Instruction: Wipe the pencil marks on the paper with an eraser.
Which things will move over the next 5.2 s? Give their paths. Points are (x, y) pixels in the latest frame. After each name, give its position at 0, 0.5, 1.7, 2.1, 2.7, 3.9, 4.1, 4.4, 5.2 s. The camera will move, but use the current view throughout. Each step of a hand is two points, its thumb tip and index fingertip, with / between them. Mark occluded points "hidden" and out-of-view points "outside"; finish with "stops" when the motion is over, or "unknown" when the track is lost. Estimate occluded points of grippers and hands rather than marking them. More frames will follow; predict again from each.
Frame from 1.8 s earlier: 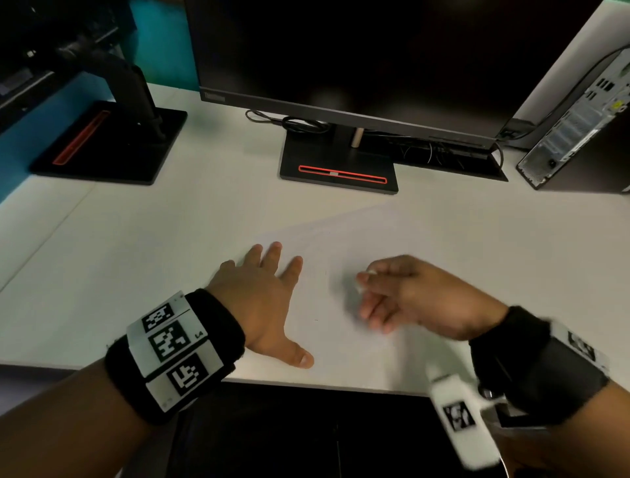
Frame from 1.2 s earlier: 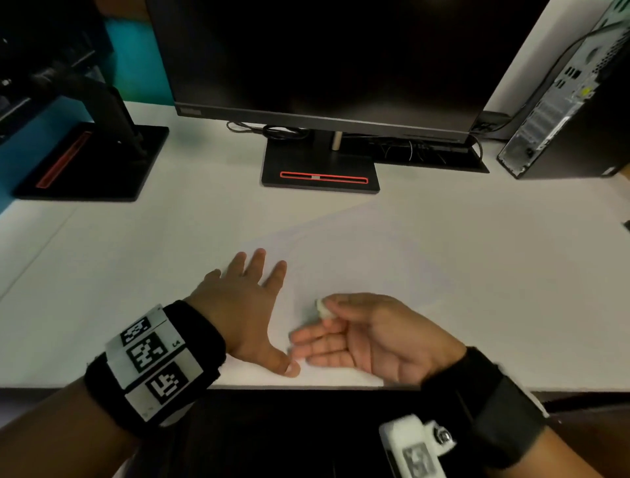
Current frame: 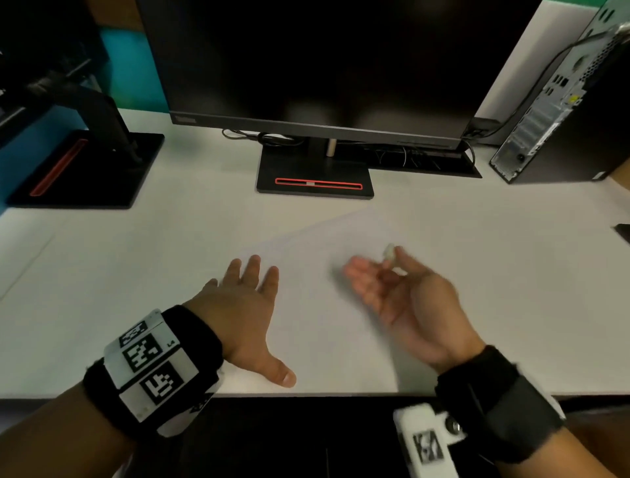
white sheet of paper: (333, 296) (327, 292) (322, 313) (329, 314) (338, 311) (332, 315) stops
small white eraser: (390, 253) (381, 234) (360, 226) (421, 217) (409, 251) hidden hidden hidden hidden
left hand: (292, 382)/(274, 267) (300, 374)/(278, 261) (290, 396)/(274, 268) (290, 396)/(278, 270) (289, 399)/(280, 273) (292, 365)/(271, 267) stops
right hand: (388, 255)/(380, 269) (378, 235)/(372, 247) (356, 229)/(352, 243) (423, 217)/(418, 229) (408, 248)/(405, 266) (318, 275)/(340, 288) (303, 303)/(330, 312) (303, 300)/(328, 309) (303, 273)/(326, 285)

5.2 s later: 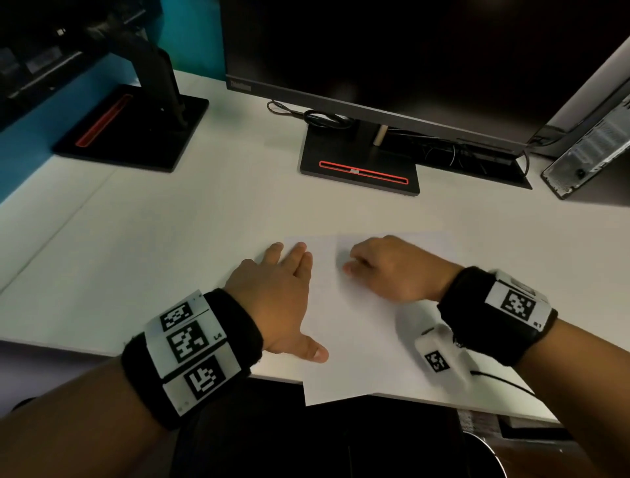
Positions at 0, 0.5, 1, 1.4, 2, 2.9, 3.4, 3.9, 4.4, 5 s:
left hand: (326, 355)/(308, 252) (324, 355)/(308, 253) (324, 355)/(308, 254) (324, 356)/(306, 253) (323, 357)/(307, 254) (324, 359)/(309, 254) (324, 356)/(309, 253) (321, 360)/(309, 254) (316, 318)/(291, 252) (314, 319)/(289, 238)
right hand: (345, 263)/(367, 279) (319, 280)/(344, 295) (320, 263)/(345, 280) (330, 248)/(355, 267) (331, 271)/(358, 285) (348, 234)/(371, 251) (329, 250)/(356, 269) (328, 240)/(350, 259) (313, 260)/(337, 278) (299, 251)/(321, 270)

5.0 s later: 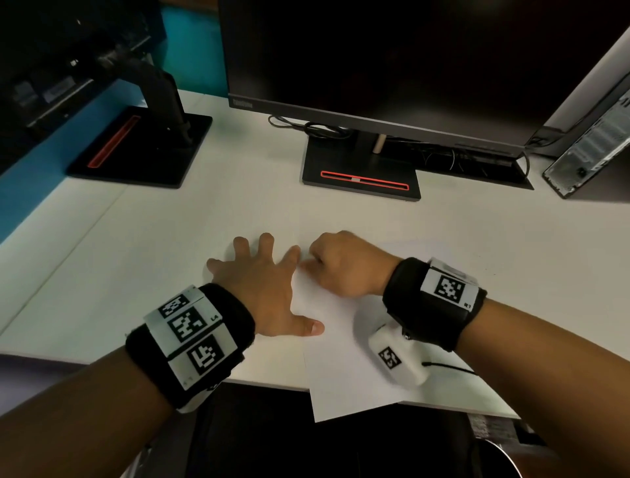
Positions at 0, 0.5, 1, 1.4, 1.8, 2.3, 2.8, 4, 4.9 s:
white sheet of paper: (366, 319) (366, 319) (367, 320) (367, 319) (367, 318) (368, 319) (369, 319) (370, 323) (378, 329)
left hand: (321, 327)/(294, 248) (321, 325)/(292, 247) (321, 326)/(292, 246) (322, 324)/(292, 245) (322, 325)/(292, 245) (323, 325)/(293, 245) (321, 325)/(291, 246) (322, 324)/(292, 245) (318, 334)/(335, 228)
right hand: (304, 260)/(326, 278) (316, 251)/(339, 267) (335, 241)/(355, 257) (338, 245)/(360, 264) (343, 247)/(366, 266) (346, 248)/(368, 267) (362, 242)/(381, 257) (369, 270)/(392, 287) (459, 271)/(477, 290)

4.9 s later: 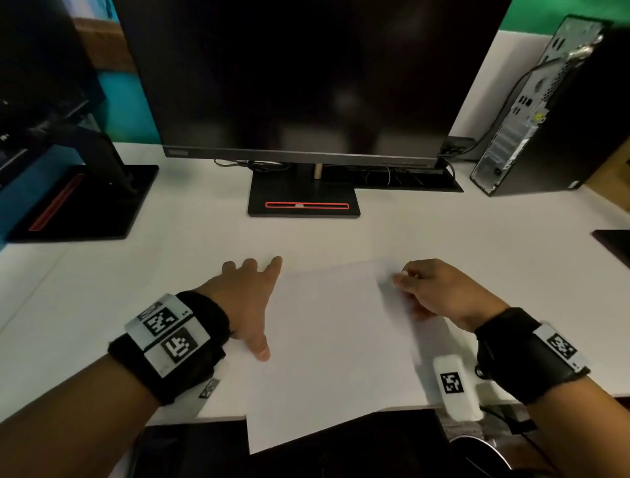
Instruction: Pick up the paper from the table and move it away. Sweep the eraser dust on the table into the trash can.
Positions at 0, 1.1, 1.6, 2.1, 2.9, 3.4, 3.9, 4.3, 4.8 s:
white sheet of paper: (333, 343) (363, 231) (379, 207) (371, 181) (138, 273) (140, 268) stops
small white eraser: hidden (454, 216) (468, 201) (471, 158) (174, 278) (166, 273) stops
left hand: (268, 358)/(278, 254) (295, 207)/(278, 135) (308, 187)/(275, 114) (289, 168)/(253, 95) (57, 293)/(44, 271) (149, 296)/(108, 254) unknown
right hand: (395, 276)/(412, 291) (451, 212)/(446, 236) (475, 198)/(463, 196) (472, 157)/(460, 155) (175, 271)/(193, 284) (214, 245)/(232, 256) unknown

